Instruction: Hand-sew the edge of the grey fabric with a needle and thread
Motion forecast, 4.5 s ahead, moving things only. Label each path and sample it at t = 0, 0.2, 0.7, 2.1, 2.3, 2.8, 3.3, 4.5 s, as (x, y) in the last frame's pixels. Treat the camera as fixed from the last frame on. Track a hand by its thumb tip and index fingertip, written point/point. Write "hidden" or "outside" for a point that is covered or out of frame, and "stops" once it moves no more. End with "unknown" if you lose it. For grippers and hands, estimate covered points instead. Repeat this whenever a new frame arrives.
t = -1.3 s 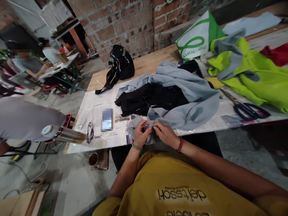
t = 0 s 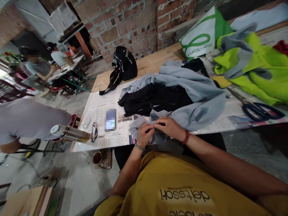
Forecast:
sewing needle with thread: (154, 125) (155, 122) (160, 113) (200, 77) (202, 75) (156, 119) (162, 118) (155, 128)
right hand: (155, 125)/(154, 128) (157, 122)/(156, 123) (161, 111)/(162, 113) (211, 69)/(210, 68) (216, 66)/(214, 66) (158, 118)/(156, 119) (162, 117)/(161, 119) (160, 128)/(156, 131)

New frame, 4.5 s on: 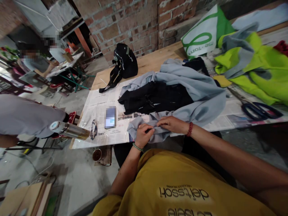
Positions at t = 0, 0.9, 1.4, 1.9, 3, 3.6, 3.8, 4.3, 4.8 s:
sewing needle with thread: (156, 125) (154, 127) (155, 126) (154, 127) (154, 123) (159, 113) (158, 128) (152, 128) (154, 127)
right hand: (160, 126)/(156, 128) (158, 128)/(153, 130) (157, 125)/(153, 128) (156, 126)/(150, 117) (154, 122)/(158, 127) (161, 117)/(157, 115) (159, 130)/(157, 127) (154, 130)/(152, 131) (155, 127)/(155, 129)

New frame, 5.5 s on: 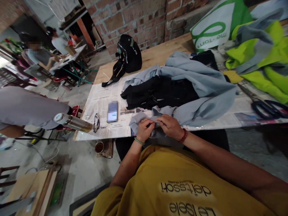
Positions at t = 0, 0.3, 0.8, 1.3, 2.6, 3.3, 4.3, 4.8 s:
grey fabric: (194, 110) (194, 110) (195, 110) (184, 119) (200, 110) (196, 110) stops
sewing needle with thread: (156, 121) (155, 122) (159, 108) (174, 95) (170, 108) (167, 112) (158, 126) (158, 125)
right hand: (157, 121)/(155, 122) (157, 122)/(155, 123) (159, 109)/(158, 110) (177, 99)/(171, 96) (171, 108)/(169, 108) (168, 113)/(165, 113) (161, 128)/(157, 129) (160, 127)/(158, 128)

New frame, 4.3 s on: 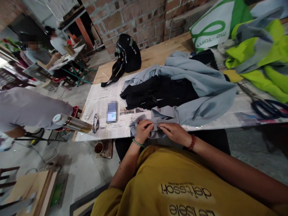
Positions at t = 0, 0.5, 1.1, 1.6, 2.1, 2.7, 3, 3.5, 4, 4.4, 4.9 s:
sewing needle with thread: (158, 126) (157, 125) (157, 124) (156, 124) (155, 122) (154, 124) (155, 124) (156, 126) (156, 125) (154, 125) (156, 118)
right hand: (161, 129)/(157, 129) (159, 127)/(158, 128) (159, 127)/(157, 129) (159, 126)/(156, 122) (155, 119)/(158, 124) (156, 124)/(158, 129) (158, 127)/(151, 127) (161, 130)/(158, 132) (159, 127)/(157, 129) (154, 124)/(156, 126) (157, 115)/(159, 117)

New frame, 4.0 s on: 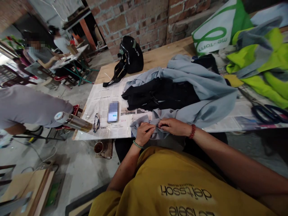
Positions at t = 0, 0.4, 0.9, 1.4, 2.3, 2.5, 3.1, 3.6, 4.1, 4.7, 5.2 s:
sewing needle with thread: (158, 126) (156, 125) (158, 119) (154, 111) (178, 90) (178, 91) (168, 114) (171, 113) stops
left hand: (155, 128)/(157, 127) (156, 129)/(156, 128) (156, 129)/(156, 129) (155, 128)/(155, 129) (155, 128)/(155, 129) (155, 128)/(155, 128) (155, 127)/(155, 127) (147, 127)/(149, 127) (141, 132)/(141, 132) (139, 124)/(139, 121) (159, 123)/(157, 121)
right hand: (161, 128)/(158, 130) (156, 125)/(158, 127) (159, 116)/(160, 118) (158, 108)/(157, 111) (180, 89)/(175, 91) (179, 92)/(175, 92) (168, 115)/(166, 115) (173, 114)/(170, 115) stops

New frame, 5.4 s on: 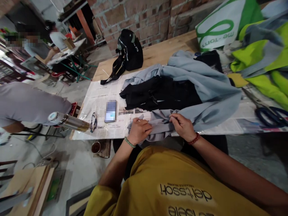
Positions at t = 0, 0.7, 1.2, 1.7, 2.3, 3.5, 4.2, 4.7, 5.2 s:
sewing needle with thread: (170, 117) (155, 124) (155, 127) (155, 127) (156, 124) (152, 127) (155, 127) (152, 126) (153, 119)
left hand: (152, 129)/(152, 129) (152, 129)/(152, 129) (153, 129)/(153, 130) (154, 129)/(154, 130) (157, 132)/(157, 133) (151, 126)/(152, 129) (151, 126)/(152, 129) (152, 125)/(152, 128) (150, 125)/(151, 125)
right hand: (172, 118)/(169, 117) (159, 123)/(154, 125) (159, 125)/(154, 128) (159, 126)/(154, 130) (154, 123)/(158, 125) (154, 129)/(152, 128) (156, 128)/(155, 128) (154, 128)/(152, 128) (156, 119)/(154, 120)

